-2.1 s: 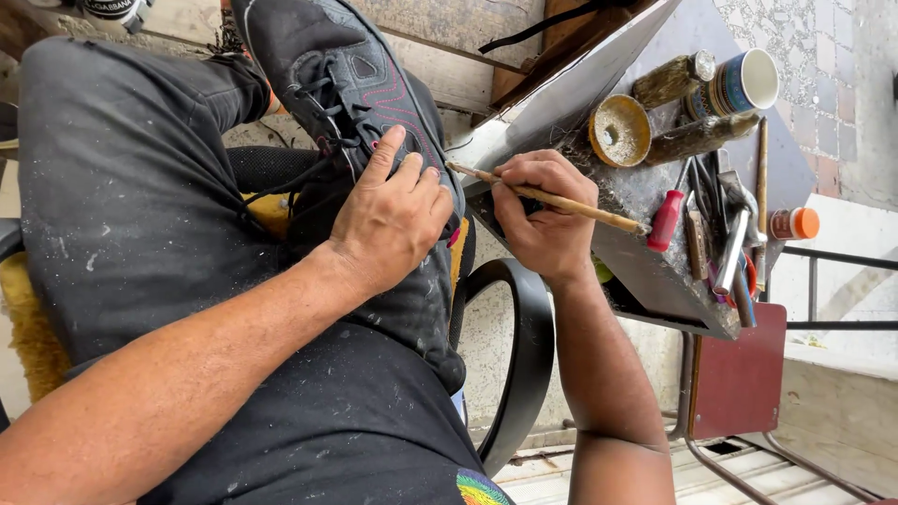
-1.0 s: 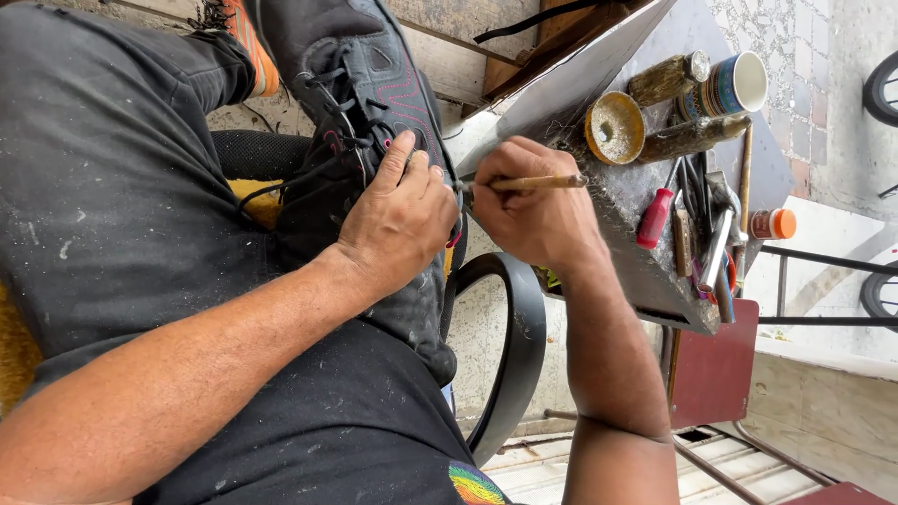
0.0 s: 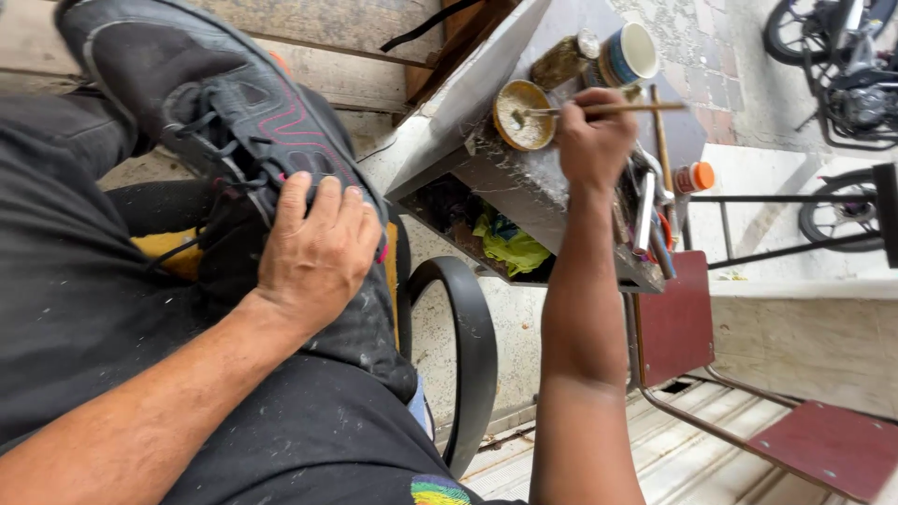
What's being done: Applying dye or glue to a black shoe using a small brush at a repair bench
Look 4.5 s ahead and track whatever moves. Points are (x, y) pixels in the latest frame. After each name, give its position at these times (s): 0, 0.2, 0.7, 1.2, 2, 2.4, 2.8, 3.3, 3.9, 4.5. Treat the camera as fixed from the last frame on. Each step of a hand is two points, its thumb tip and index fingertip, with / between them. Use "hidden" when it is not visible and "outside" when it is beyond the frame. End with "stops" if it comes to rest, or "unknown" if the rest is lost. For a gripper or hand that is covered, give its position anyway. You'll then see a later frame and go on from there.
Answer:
black sneaker with pink accents: (246, 112) (246, 126) (256, 131) (267, 135) (256, 126) (271, 129) (254, 131) (249, 146) (247, 287) (238, 302)
small wooden-handled brush: (600, 108) (560, 175) (455, 230) (454, 216) (430, 233) (431, 208) (456, 193) (383, 148) (348, 307) (329, 366)
left hand: (362, 223)/(361, 210) (362, 222)/(363, 208) (358, 231)/(362, 212) (355, 230)/(363, 212) (356, 227)/(361, 210) (364, 231)/(368, 214) (361, 232)/(364, 211) (297, 283)/(325, 206) (205, 271)/(239, 222) (222, 296)/(248, 246)
right hand: (571, 108)/(569, 105) (503, 160)/(521, 164) (399, 215)/(410, 220) (392, 208)/(400, 215) (378, 207)/(385, 219) (381, 208)/(394, 206) (433, 235)/(425, 243) (365, 172)/(356, 156) (302, 344)/(323, 310) (297, 383)/(252, 327)

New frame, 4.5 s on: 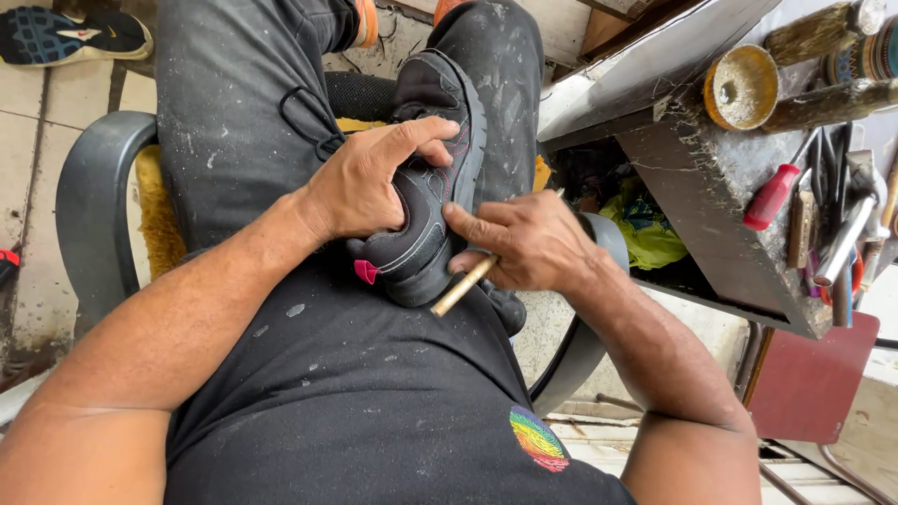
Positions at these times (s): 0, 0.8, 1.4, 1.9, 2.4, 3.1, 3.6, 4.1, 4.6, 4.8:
black sneaker with pink accents: (428, 180) (398, 160) (461, 148) (442, 157) (494, 165) (476, 150) (459, 139) (488, 172) (495, 183) (493, 187)
small wooden-handled brush: (484, 264) (529, 240) (627, 60) (586, 67) (705, 32) (863, 160) (840, 115) (847, 102) (798, 155) (651, 168)
left hand: (412, 173)/(457, 129) (463, 207)/(496, 193) (493, 111)/outside (487, 103)/(476, 24) (555, 71)/(518, 23) (497, 72)/(502, 11) (457, 44)/outside (498, 104)/(481, 39) stops
right hand: (452, 268)/(432, 206) (475, 254)/(496, 221) (582, 51)/(576, 36) (548, 67)/(537, 55) (679, 37)/(639, 50) (821, 140)/(830, 131) (793, 106)/(794, 94) (806, 93)/(806, 87) (750, 125)/(766, 133) (605, 137)/(612, 142)

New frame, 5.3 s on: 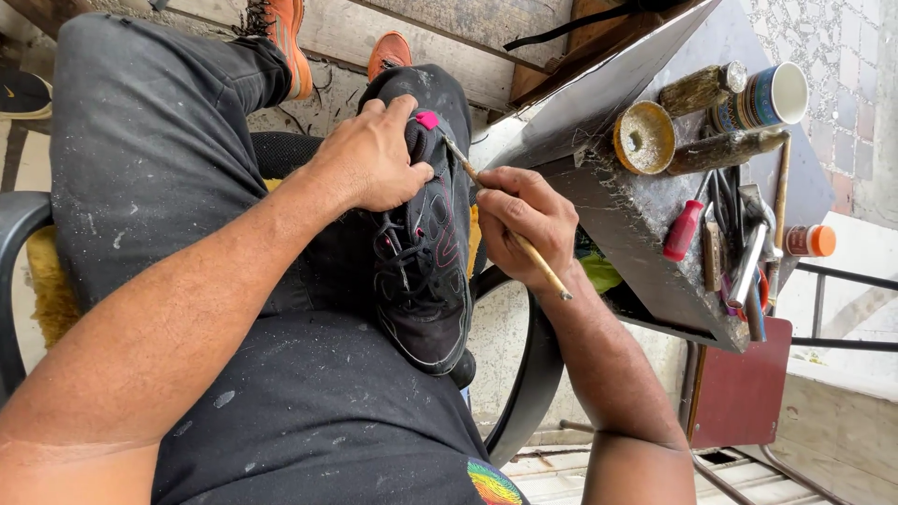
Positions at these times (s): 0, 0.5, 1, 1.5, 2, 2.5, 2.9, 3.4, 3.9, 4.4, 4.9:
small wooden-handled brush: (508, 220) (520, 220) (519, 212) (517, 216) (496, 221) (497, 199) (680, 224) (700, 161) (749, 183) (550, 214) (569, 215)
left hand: (427, 168)/(411, 108) (422, 166)/(408, 106) (424, 171)/(406, 108) (425, 172)/(407, 110) (418, 167)/(407, 108) (424, 169)/(410, 109) (441, 167)/(425, 103) (436, 149)/(425, 118) (427, 151)/(423, 109) (425, 156)/(416, 101) (439, 149)/(424, 121)
right hand: (483, 195)/(475, 202) (481, 199)/(481, 212) (481, 189)/(479, 207) (472, 195)/(479, 207) (474, 202)/(465, 208) (472, 175)/(473, 189) (629, 193)/(639, 202) (674, 155)/(666, 149) (714, 158)/(722, 152) (507, 190)/(512, 199) (531, 187)/(541, 196)

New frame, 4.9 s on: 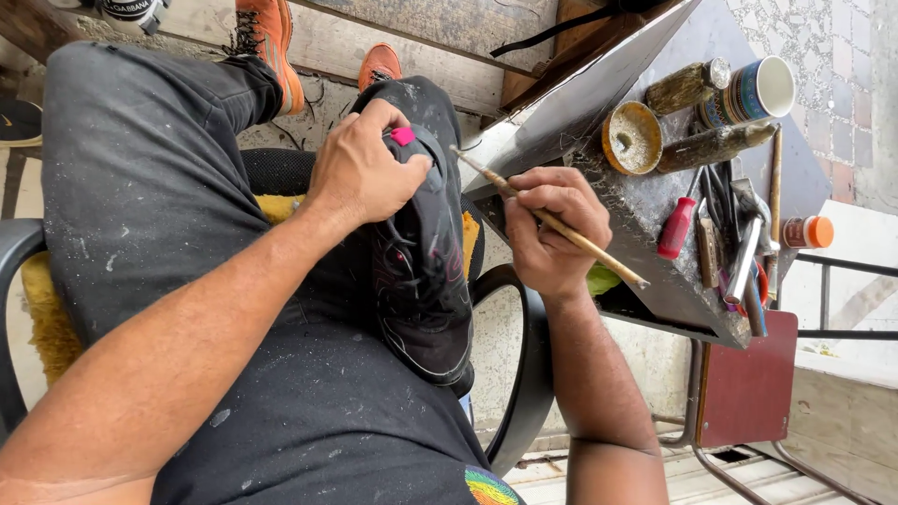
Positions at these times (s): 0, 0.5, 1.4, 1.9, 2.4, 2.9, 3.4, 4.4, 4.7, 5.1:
small wooden-handled brush: (550, 219) (507, 212) (511, 197) (752, 179) (710, 137) (715, 132) (540, 223) (488, 217) (489, 193) (535, 222)
left hand: (421, 159)/(406, 132) (414, 166)/(396, 114) (412, 167)/(390, 120) (432, 179)/(386, 128) (433, 195)/(385, 139) (430, 189)/(381, 124) (415, 191)/(390, 124) (412, 190)/(394, 126) (408, 190)/(391, 128) (415, 195)/(400, 124)
right hand: (512, 193)/(521, 202) (471, 189)/(476, 198) (471, 191)/(480, 201) (709, 160)/(722, 161) (678, 142)/(677, 140) (709, 123)/(717, 123) (489, 205)/(504, 211) (462, 202)/(455, 213) (460, 178)/(451, 188) (480, 232)/(490, 236)

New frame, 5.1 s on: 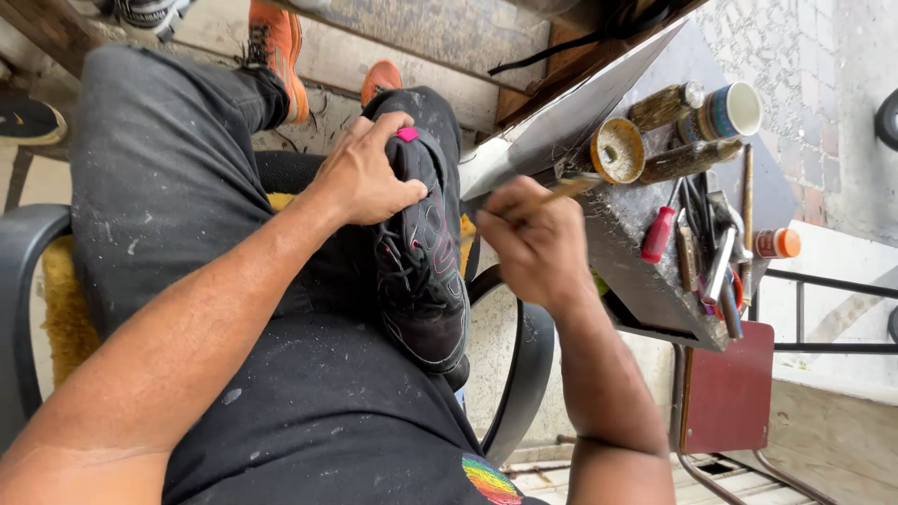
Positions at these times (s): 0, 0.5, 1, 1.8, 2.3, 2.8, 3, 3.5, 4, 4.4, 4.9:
black sneaker with pink accents: (422, 250) (422, 286) (440, 296) (445, 329) (434, 286) (411, 275) (411, 273) (412, 236) (391, 169) (400, 130) (417, 125)
small wooden-handled brush: (530, 208) (499, 199) (525, 240) (521, 206) (508, 220) (470, 222) (473, 219) (484, 240) (507, 233) (482, 237) (490, 236)
left hand: (420, 188)/(407, 124) (414, 262)/(461, 152) (447, 272)/(382, 111) (488, 271)/(502, 169) (432, 191)/(406, 107) (401, 179)/(370, 107) (399, 166)/(378, 97) (442, 323)/(371, 171) (418, 220)/(347, 136) (427, 165)/(340, 77) (460, 191)/(364, 75)
right hand: (481, 217)/(490, 220) (474, 197)/(440, 163) (478, 227)/(448, 183) (482, 224)/(520, 251) (467, 220)/(449, 176) (440, 219)/(439, 156) (438, 213)/(434, 163) (450, 246)/(447, 199) (469, 230)/(463, 203) (442, 250)/(455, 196) (447, 243)/(456, 187)

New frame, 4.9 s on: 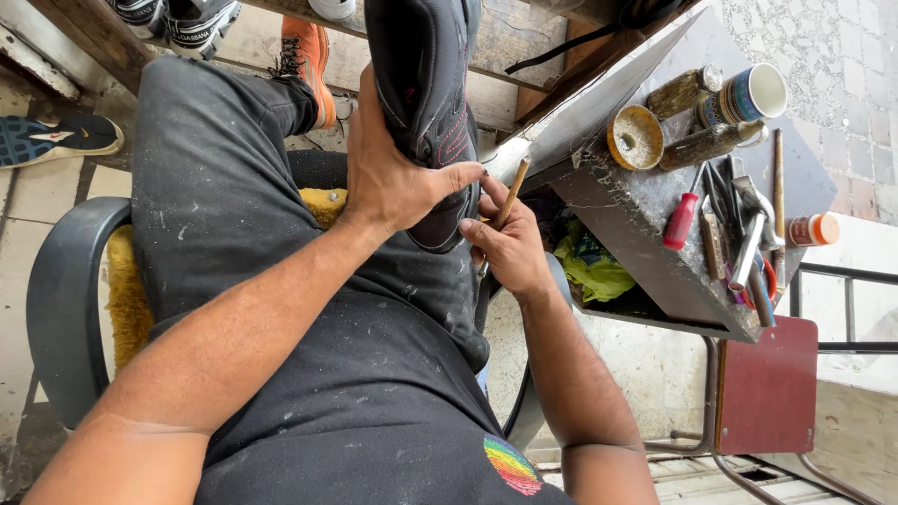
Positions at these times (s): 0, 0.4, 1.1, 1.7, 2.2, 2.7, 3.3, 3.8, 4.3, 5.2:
black sneaker with pink accents: (428, 105) (441, 106) (470, 105) (414, 112) (347, 146) (340, 129) (349, 125) (344, 129) (342, 130) (348, 143)
small wooden-handled brush: (502, 215) (523, 189) (590, 166) (740, 214) hidden hidden hidden hidden hidden hidden
grimy narrow-necked bottle: (710, 144) (710, 144) (710, 144) (710, 144) (710, 144) (711, 132) (682, 147) (680, 139) (678, 137) (739, 126)
left hand: (471, 168)/(378, 60) (460, 145)/(399, 69) (473, 142)/(430, 61) (432, 161)/(373, 90) (362, 163)/(359, 142) (363, 164)/(318, 119) (370, 172)/(302, 100) (366, 176)/(298, 109) (363, 178)/(294, 113) (372, 175)/(325, 107)
right hand: (460, 222)/(470, 169) (487, 186)/(487, 155) (580, 146)/(549, 161) (731, 193)/(761, 188) (746, 166)/(779, 159) (704, 154)/(729, 123) (698, 154)/(690, 123) (683, 137)/(684, 114) (684, 133)/(684, 114) (704, 127)/(739, 120)

